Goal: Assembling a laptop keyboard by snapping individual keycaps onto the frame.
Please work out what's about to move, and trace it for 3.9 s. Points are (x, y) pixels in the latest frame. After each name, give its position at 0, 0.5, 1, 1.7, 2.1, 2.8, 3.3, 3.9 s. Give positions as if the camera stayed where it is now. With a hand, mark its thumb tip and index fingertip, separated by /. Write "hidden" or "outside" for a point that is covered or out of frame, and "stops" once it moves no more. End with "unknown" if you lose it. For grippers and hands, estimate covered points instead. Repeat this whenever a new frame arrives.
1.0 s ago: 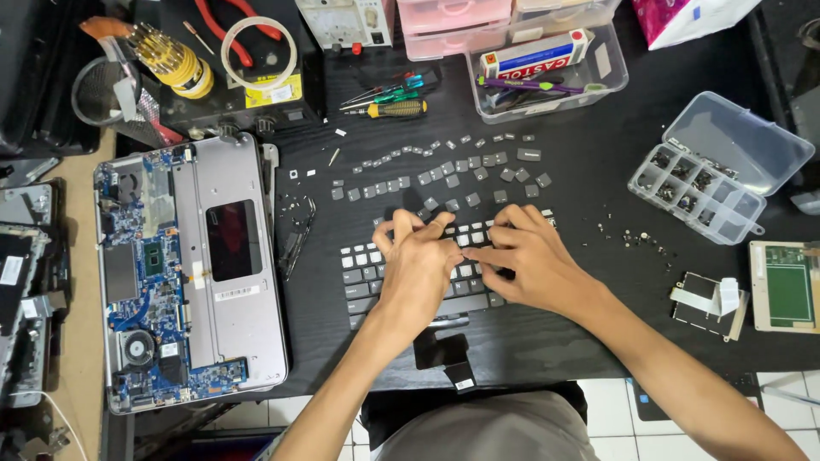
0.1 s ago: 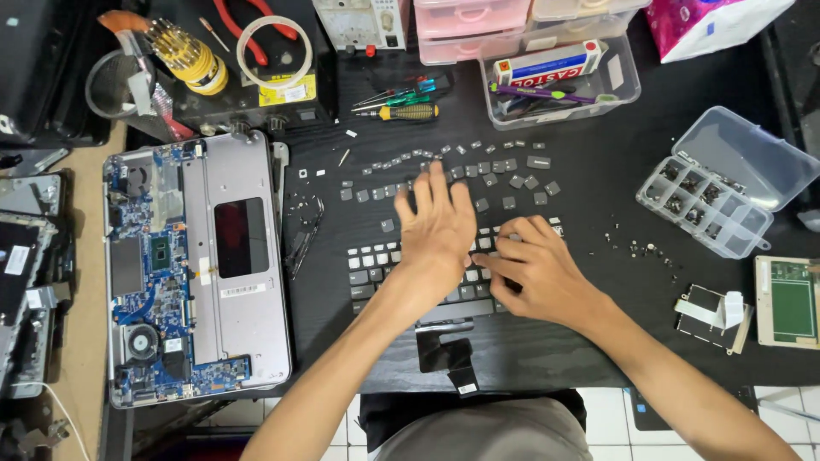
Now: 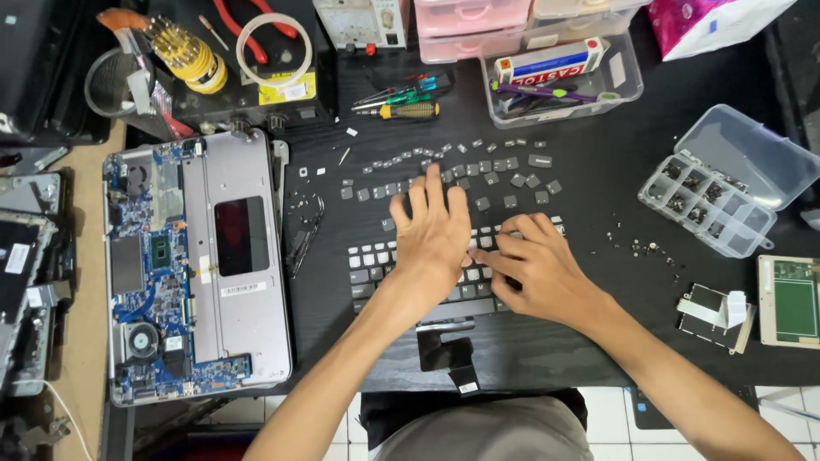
left hand: (460, 269)/(456, 204) (461, 273)/(456, 255) (452, 276)/(459, 259) (440, 275)/(458, 261) (440, 280)/(456, 272) stops

